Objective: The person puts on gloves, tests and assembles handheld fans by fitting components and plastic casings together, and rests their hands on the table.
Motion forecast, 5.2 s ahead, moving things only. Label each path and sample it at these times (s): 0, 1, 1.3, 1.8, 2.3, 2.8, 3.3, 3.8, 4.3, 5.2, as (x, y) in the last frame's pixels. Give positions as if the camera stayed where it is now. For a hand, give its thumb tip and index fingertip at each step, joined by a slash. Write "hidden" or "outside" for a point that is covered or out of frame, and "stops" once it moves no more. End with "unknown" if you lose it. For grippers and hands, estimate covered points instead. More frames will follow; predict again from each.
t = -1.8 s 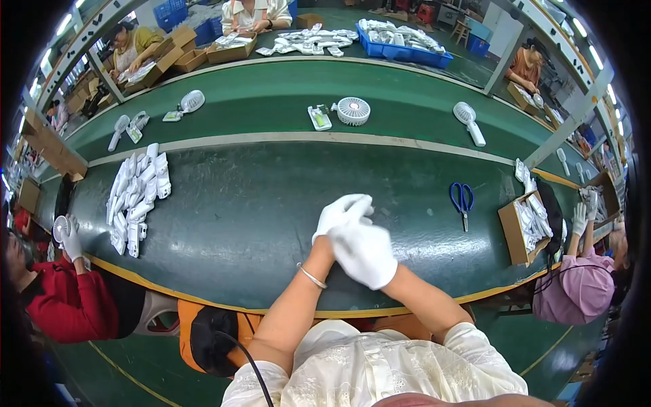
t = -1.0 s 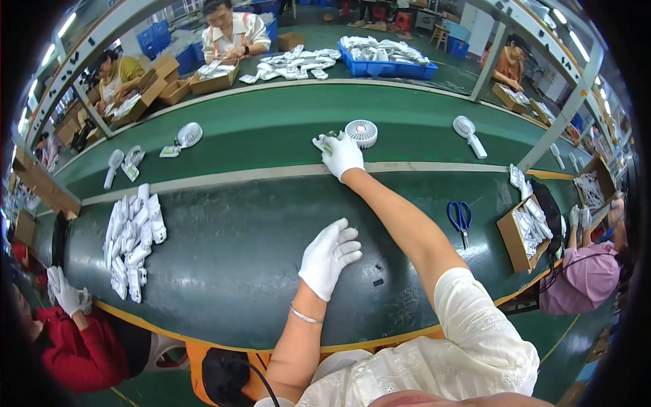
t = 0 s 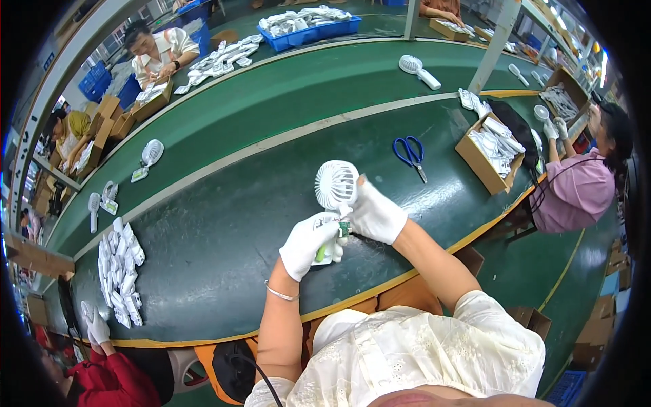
white handheld fan: (335, 207) (366, 218) (361, 223) (348, 220) (346, 222) (342, 217) (343, 219) (342, 219) (342, 220) (338, 212)
left hand: (335, 224)/(344, 223) (355, 232)/(358, 226) (364, 237)/(368, 236) (345, 228)/(357, 233) (347, 228)/(357, 232) (346, 225)/(355, 229) (338, 222)/(357, 229) (334, 224)/(352, 226) (334, 223)/(351, 223) (345, 235)/(352, 220)
right hand: (358, 174)/(332, 185) (369, 203)/(363, 196) (362, 210)/(356, 208) (365, 242)/(358, 233) (366, 247)/(351, 241) (366, 239)/(354, 233) (361, 234)/(354, 224) (357, 240)/(347, 233) (359, 243)/(350, 234) (362, 249)/(355, 241)

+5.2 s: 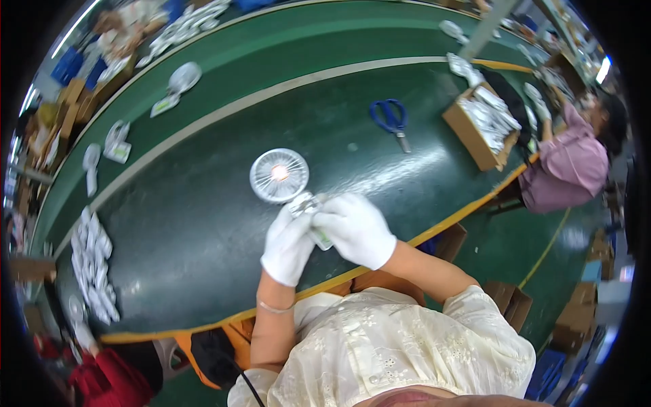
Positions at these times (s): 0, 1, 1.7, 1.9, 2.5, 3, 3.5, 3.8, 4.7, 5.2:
white handheld fan: (291, 193) (284, 195) (281, 193) (281, 190) (270, 206) (308, 188) (311, 169) (303, 170) (304, 42) (312, 42)
white plastic handle casing: hidden hidden (355, 197) (310, 208) (295, 216) (318, 225) (315, 209) (314, 206) hidden hidden
left hand: (306, 215)/(314, 195) (304, 214)/(304, 195) (298, 214)/(293, 193) (298, 214)/(294, 196) (285, 216)/(284, 195) (300, 216)/(304, 201) (307, 202)/(307, 182) (297, 197)/(306, 185) (294, 203)/(306, 189) (306, 209)/(319, 198)
right hand: (326, 230)/(317, 222) (455, 104)/(460, 89) (367, 212)/(361, 190) (327, 225)/(322, 195) (314, 238)/(301, 218) (318, 238)/(317, 240) (322, 217)/(321, 225) (323, 214)/(317, 214) (304, 67)/(291, 46) (300, 73)/(300, 72)

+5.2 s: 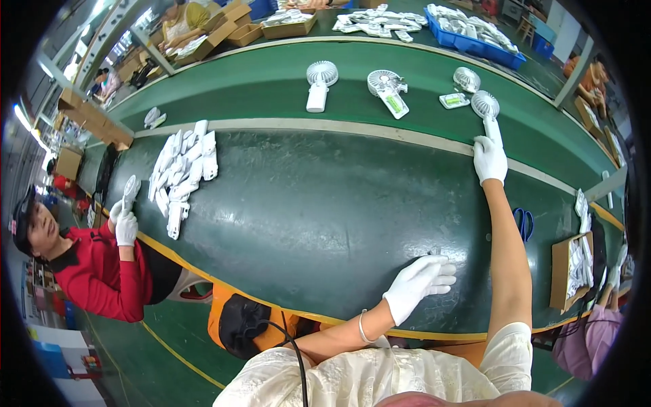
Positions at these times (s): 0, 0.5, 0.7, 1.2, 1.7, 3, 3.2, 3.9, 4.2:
white handheld fan: (488, 115) (499, 123) (548, 154) stops
white handheld fan: (388, 92) (388, 92) (388, 92) (388, 92) (388, 92) (462, 121) (473, 144) (487, 192) (493, 196)
left hand: (436, 265)/(447, 261) (440, 267)/(451, 263) (440, 268)/(450, 261) (440, 267)/(449, 261) (440, 266)/(447, 261) (450, 264)/(458, 263) (450, 260)/(457, 260) stops
right hand: (478, 143)/(477, 141) (494, 147)/(489, 140) (481, 163)/(477, 154) (474, 168)/(470, 160) (469, 170)/(464, 164) (451, 125)/(448, 129) (444, 145)/(441, 147) (446, 175)/(445, 174) (451, 177)/(450, 179)

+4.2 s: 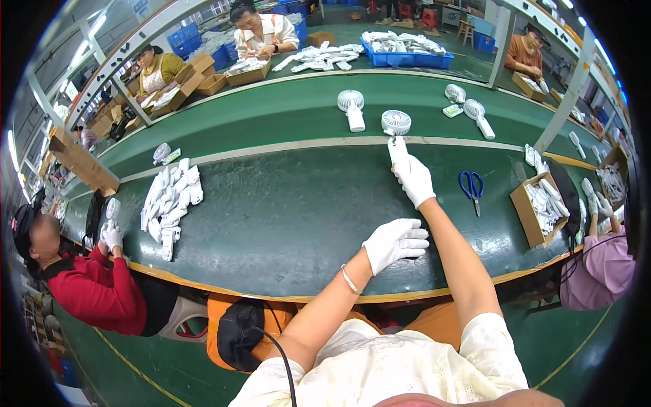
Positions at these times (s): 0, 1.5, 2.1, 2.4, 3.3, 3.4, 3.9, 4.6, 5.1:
white handheld fan: (397, 136) (400, 156) (399, 159) (399, 163) (401, 208) (405, 224) (446, 190) (407, 223) (382, 212)
left hand: (409, 223)/(418, 224) (418, 219)/(424, 224) (417, 221)/(422, 231) (414, 218)/(415, 225) (416, 228)/(421, 223) (436, 245)/(438, 245) (394, 201)/(398, 201) (413, 231)/(413, 233) (390, 211)/(397, 218)
right hand: (395, 164)/(396, 167) (400, 195)/(404, 187) (397, 201)/(399, 189) (402, 206)/(403, 193) (431, 215)/(416, 212) (437, 206)/(412, 213) (467, 195)/(449, 186) (429, 204)/(420, 208) (411, 228)/(408, 207)

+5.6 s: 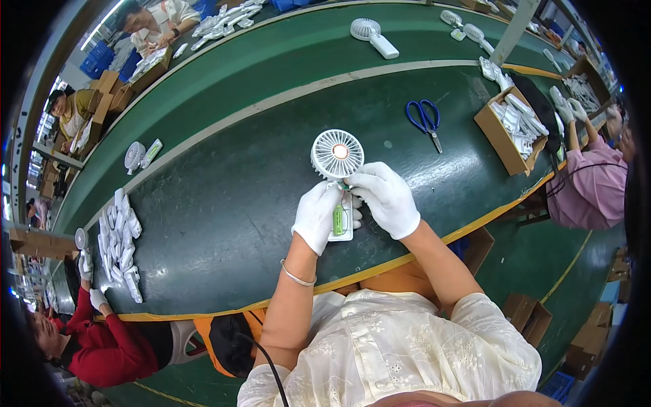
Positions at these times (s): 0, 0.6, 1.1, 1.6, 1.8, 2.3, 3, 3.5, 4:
white handheld fan: (339, 178) (338, 177) (337, 176) (335, 178) (339, 178) (325, 173) (314, 165) (311, 173) (294, 161)
white plastic handle casing: hidden hidden hidden hidden hidden hidden hidden (494, 82) (376, 153)
left hand: (338, 186)/(349, 190) (328, 171)/(351, 184) (331, 176)/(349, 180) (326, 180)/(341, 179) (333, 178)/(348, 182) (326, 180)/(340, 177) (337, 179)/(338, 164) (326, 181)/(331, 167) (304, 168)/(311, 157)
right hand: (358, 192)/(350, 181) (356, 184)/(350, 173) (353, 191)/(342, 181) (348, 198)/(336, 190) (353, 197)/(344, 189) (351, 204)/(340, 200) (517, 103)/(515, 96) (490, 103)/(492, 82) (366, 187)/(360, 158)

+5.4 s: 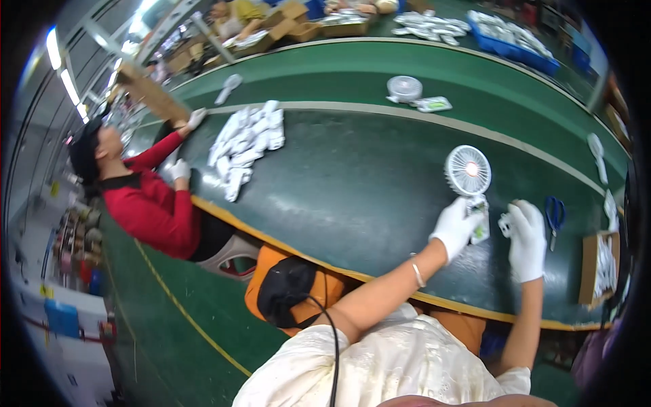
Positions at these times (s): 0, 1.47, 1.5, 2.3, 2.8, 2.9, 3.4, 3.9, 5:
white handheld fan: (472, 189) (483, 192) (485, 193) (494, 200) (526, 129) (533, 115) (533, 107) stops
white handheld fan: (415, 94) (415, 94) (415, 94) (415, 94) (415, 94) (415, 94) (470, 98) (500, 167) (518, 239)
white plastic handle casing: (508, 224) (482, 225) (481, 224) (493, 229) hidden hidden hidden hidden hidden
left hand: (481, 215)/(480, 205) (481, 209)/(487, 204) (485, 213)/(491, 206) (496, 225)/(503, 212) (482, 206)/(486, 204) (482, 208)/(486, 207) (478, 209)/(482, 206) (484, 213)/(469, 169) (500, 287)/(505, 285)
right hand: (517, 228)/(512, 211) (484, 239)/(484, 224) (484, 241)/(480, 227) (490, 238)/(479, 244) (536, 153)/(540, 144) (537, 137)/(539, 124) (461, 104)/(474, 95) (521, 172)/(506, 164) (533, 208)/(522, 196)

